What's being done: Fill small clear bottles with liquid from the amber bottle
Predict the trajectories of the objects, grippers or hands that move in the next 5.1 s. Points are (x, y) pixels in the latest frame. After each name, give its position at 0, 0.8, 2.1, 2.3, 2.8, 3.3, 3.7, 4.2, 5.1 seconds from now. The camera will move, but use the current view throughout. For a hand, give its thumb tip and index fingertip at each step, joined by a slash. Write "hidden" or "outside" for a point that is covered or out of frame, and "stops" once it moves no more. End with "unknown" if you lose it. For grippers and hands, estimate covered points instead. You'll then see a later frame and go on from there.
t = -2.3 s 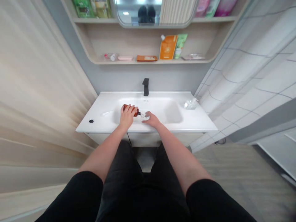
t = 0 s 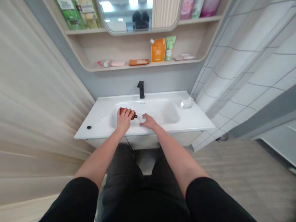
amber bottle: (128, 113) (128, 112) (130, 110) (130, 110) (130, 108) (131, 107) (132, 106) (134, 104) (138, 101)
left hand: (130, 117)/(135, 111) (130, 116)/(136, 111) (130, 114)/(136, 109) (130, 114)/(136, 109) (130, 113)/(137, 108) (131, 112)/(138, 107) (132, 112)/(139, 107) (135, 110)/(142, 107) (139, 110)/(146, 108)

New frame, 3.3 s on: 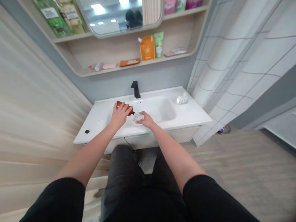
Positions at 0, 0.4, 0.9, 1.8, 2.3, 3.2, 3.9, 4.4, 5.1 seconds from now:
amber bottle: (124, 108) (125, 107) (126, 105) (129, 101) (127, 110) (89, 115) stops
white pump top with tube: (100, 122) (100, 122) (100, 122) (100, 122) (100, 122) (100, 122) (101, 121) (124, 110) (129, 107)
left hand: (126, 113)/(133, 107) (127, 112)/(134, 107) (129, 111)/(136, 107) (134, 110)/(141, 107) (129, 111)/(132, 105) (93, 115)/(82, 112) (105, 121)/(104, 121) (127, 108)/(126, 111) (133, 107)/(130, 109)

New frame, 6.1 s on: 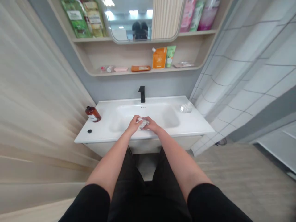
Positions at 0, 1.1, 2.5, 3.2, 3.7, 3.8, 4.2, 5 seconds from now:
left hand: (143, 121)/(141, 119) (143, 122)/(142, 119) (142, 122)/(138, 112) (142, 123)/(139, 113) (144, 122)/(141, 118) (144, 122)/(141, 120) (145, 122)/(141, 121) (141, 122)/(140, 115)

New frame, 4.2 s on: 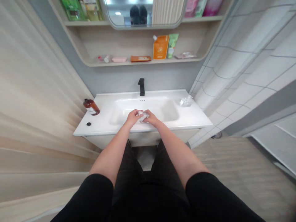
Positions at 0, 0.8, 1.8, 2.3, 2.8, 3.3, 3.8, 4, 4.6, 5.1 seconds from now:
amber bottle: (92, 107) (92, 107) (92, 107) (92, 107) (92, 107) (92, 107) (92, 107) (93, 107) (108, 108) (144, 118)
small clear bottle: (144, 117) (144, 115) (191, 107) stops
white pump top with tube: (141, 113) (139, 112) (197, 105) stops
black bottle cap: (89, 124) (89, 124) (89, 124) (89, 124) (88, 121) (87, 119) (84, 99) (86, 100) (103, 102) (143, 111)
left hand: (144, 115)/(141, 114) (141, 115)/(140, 108) (142, 116)/(143, 113) (141, 116)/(143, 113) (105, 121)/(105, 119) (91, 121)/(90, 121) (86, 99)/(86, 97) (88, 100)/(87, 99) (109, 106)/(102, 102) (147, 114)/(143, 109)
right hand: (143, 121)/(144, 114) (140, 120)/(144, 113) (187, 108)/(197, 107) (143, 119)/(144, 117) (144, 119)/(144, 119) (144, 120)/(144, 120) (144, 119)/(144, 120) (144, 119)/(144, 120) (142, 120)/(143, 118) (141, 126)/(141, 114)

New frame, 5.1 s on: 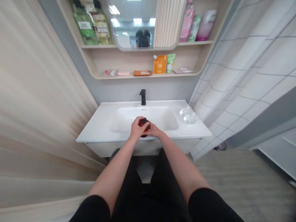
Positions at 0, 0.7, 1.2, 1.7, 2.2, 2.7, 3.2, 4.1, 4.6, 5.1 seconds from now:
amber bottle: (144, 126) (146, 127) (146, 128) (181, 122) (199, 124) stops
small clear bottle: (189, 118) (189, 118) (189, 118) (189, 118) (189, 118) (189, 118) (190, 120) (148, 126) (143, 129) (141, 128)
white pump top with tube: (194, 115) (194, 115) (194, 115) (194, 115) (194, 115) (194, 115) hidden hidden (143, 125) (141, 124)
black bottle cap: (143, 120) (144, 119) (143, 121) (184, 117) (205, 117) stops
left hand: (147, 123)/(144, 118) (145, 120)/(142, 115) (146, 120)/(145, 119) (133, 130)/(132, 131) (134, 130)/(131, 133) (133, 130)/(130, 134) (133, 130)/(130, 133) (142, 131)/(142, 120) (144, 135)/(142, 127) (142, 131)/(142, 124)
right hand: (142, 134)/(141, 123) (142, 134)/(141, 123) (142, 134)/(142, 126) (174, 125)/(182, 120) (196, 128)/(205, 127) (166, 131)/(166, 128) (192, 112)/(193, 110) (152, 123)/(149, 121) (142, 134)/(142, 121) (139, 133)/(141, 124)

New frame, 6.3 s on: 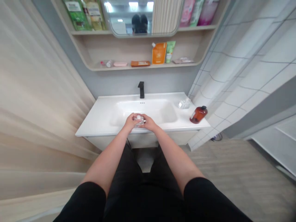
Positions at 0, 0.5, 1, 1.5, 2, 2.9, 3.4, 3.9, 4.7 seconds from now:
white pump top with tube: (139, 117) (138, 117) (138, 117) (138, 116) (138, 117) (134, 108) (133, 110) (134, 111) (95, 115)
left hand: (142, 120)/(140, 116) (143, 122)/(141, 116) (142, 122)/(139, 116) (142, 122)/(139, 116) (143, 122)/(139, 116) (137, 112)/(135, 106) (135, 111)/(135, 106) (136, 113)/(135, 107) (97, 116)/(93, 117)

